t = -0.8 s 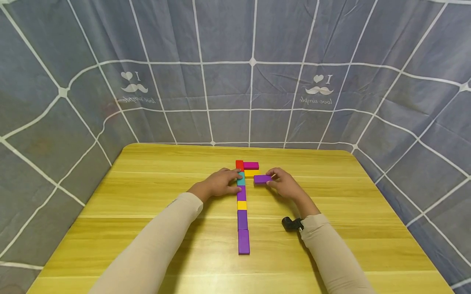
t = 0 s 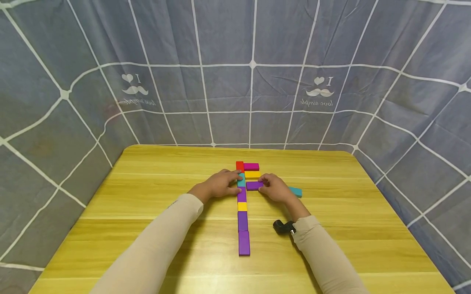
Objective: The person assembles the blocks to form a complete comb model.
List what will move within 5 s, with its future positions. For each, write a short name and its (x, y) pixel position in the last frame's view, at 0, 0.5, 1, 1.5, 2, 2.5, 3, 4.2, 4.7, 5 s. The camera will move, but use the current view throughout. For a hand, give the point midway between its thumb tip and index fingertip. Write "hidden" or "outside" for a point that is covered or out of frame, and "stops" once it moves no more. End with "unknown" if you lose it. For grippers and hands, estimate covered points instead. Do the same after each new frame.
teal rectangular block: (295, 192) (295, 192) (295, 192) (295, 192) (295, 192) (293, 191) (293, 192) (272, 193) (261, 194) (259, 196)
right hand: (257, 186) (255, 185) (256, 184) (269, 179) (290, 184) (294, 190) (294, 193) (274, 193) (263, 194) (260, 196)

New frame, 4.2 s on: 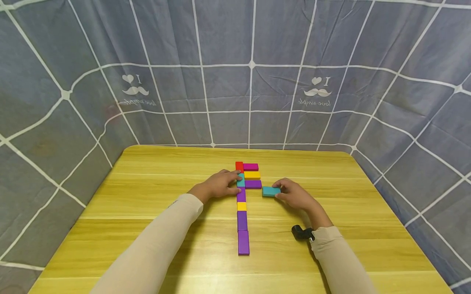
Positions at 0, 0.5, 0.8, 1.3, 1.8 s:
teal rectangular block: (271, 192) (260, 193) (258, 196) stops
right hand: (273, 192) (262, 193) (259, 196) stops

